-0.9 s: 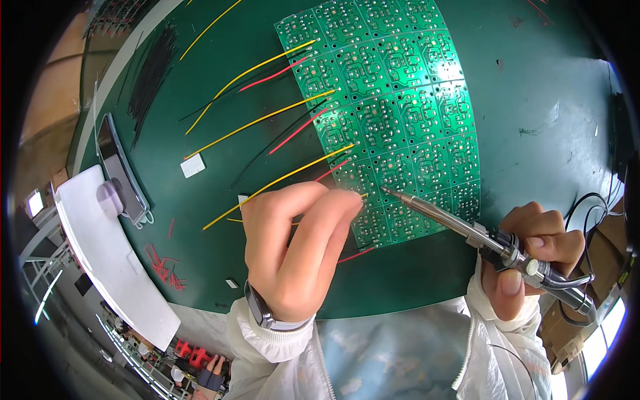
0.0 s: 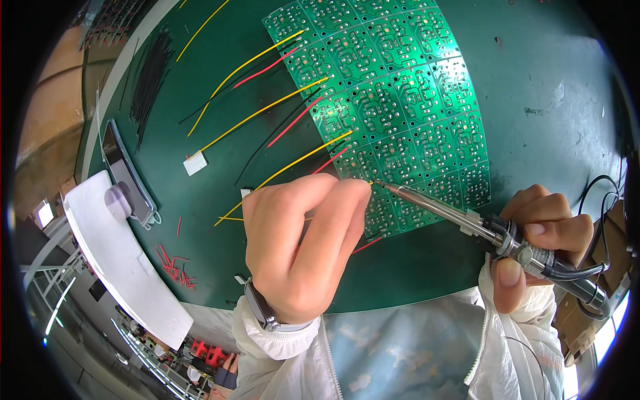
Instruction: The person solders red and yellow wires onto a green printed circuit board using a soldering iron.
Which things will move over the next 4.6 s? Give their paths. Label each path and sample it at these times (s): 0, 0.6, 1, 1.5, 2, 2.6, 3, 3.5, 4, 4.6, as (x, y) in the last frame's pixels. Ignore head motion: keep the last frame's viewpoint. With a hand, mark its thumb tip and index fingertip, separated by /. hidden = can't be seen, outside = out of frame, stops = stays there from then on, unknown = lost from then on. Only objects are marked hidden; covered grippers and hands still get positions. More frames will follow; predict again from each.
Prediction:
yellow wire: (307, 218) (236, 228) (237, 231) (238, 232) (239, 232) (240, 232) (241, 232) (242, 229) stops
right hand: (483, 279)/(538, 237) (479, 281)/(534, 248) (480, 287)/(534, 245) (482, 295)/(539, 247) (483, 295)/(536, 248) (478, 298)/(535, 253) (480, 297)/(537, 252) (480, 294)/(535, 248) (482, 289)/(538, 246) (487, 289)/(541, 246)

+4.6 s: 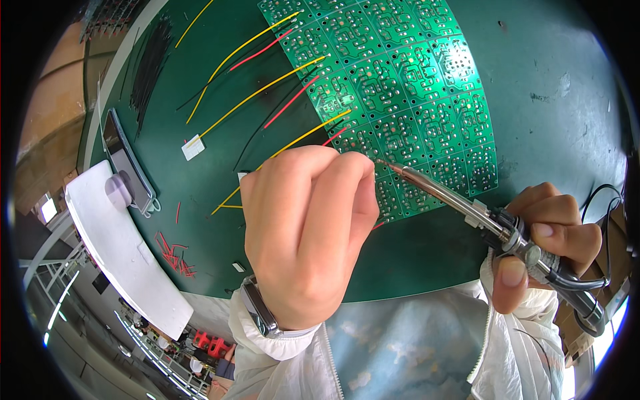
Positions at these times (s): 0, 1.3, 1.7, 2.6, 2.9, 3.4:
soldering iron: (504, 233) (551, 220) (558, 209) (516, 251) (512, 244) (508, 245)
yellow wire: (235, 207) (243, 250) stops
yellow wire: (205, 9) (205, 9) (205, 9) (376, 199) (384, 186) (387, 186)
left hand: (343, 175)/(359, 161) (390, 217)/(349, 170) (277, 29)/outside (352, 217)/(356, 203) (357, 196)/(364, 188) (360, 201)/(369, 186)
right hand: (490, 278)/(546, 234) (555, 257)/(584, 225) (547, 246)/(583, 218) (519, 295)/(555, 250) (508, 281)/(555, 246) (490, 272)/(548, 243)

